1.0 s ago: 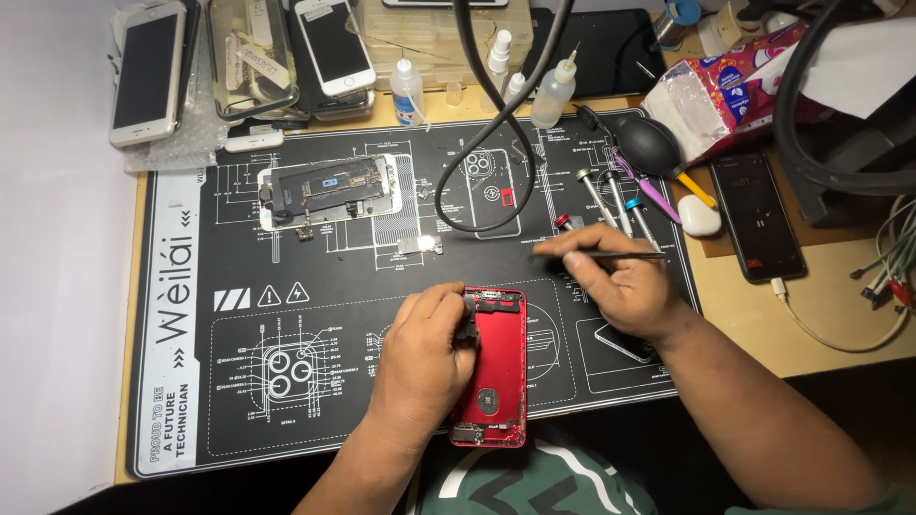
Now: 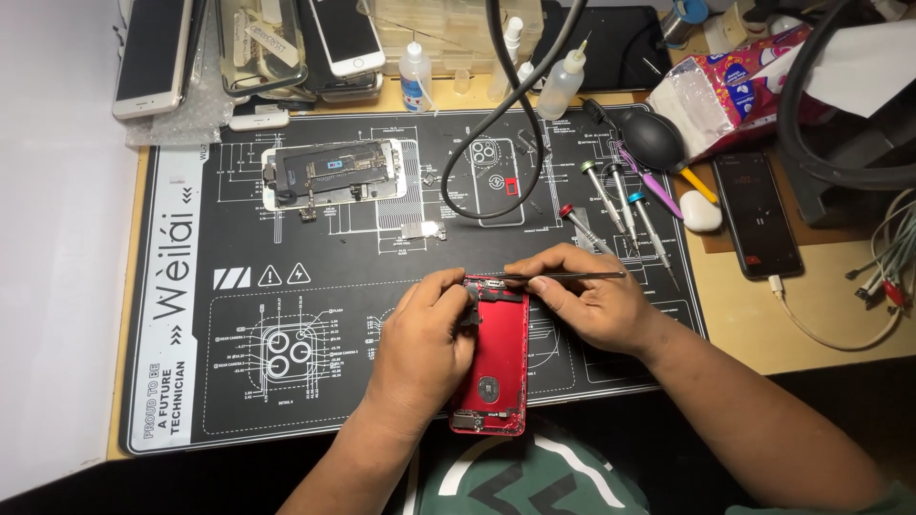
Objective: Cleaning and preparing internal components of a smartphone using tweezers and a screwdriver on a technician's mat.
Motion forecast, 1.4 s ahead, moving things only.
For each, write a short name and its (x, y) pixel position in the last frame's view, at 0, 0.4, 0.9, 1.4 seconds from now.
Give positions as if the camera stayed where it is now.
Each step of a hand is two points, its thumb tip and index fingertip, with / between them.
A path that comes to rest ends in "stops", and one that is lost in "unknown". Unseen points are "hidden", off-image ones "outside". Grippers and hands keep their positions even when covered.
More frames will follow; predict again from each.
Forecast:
black tweezers: (558, 276) (541, 282) (534, 288) (519, 300)
left hand: (461, 319)/(467, 308) (457, 321)/(467, 311) (446, 330)/(461, 317) (445, 333)/(463, 309)
right hand: (533, 278)/(524, 271) (513, 286)/(504, 275) (512, 296)/(496, 283) (498, 305)/(483, 293)

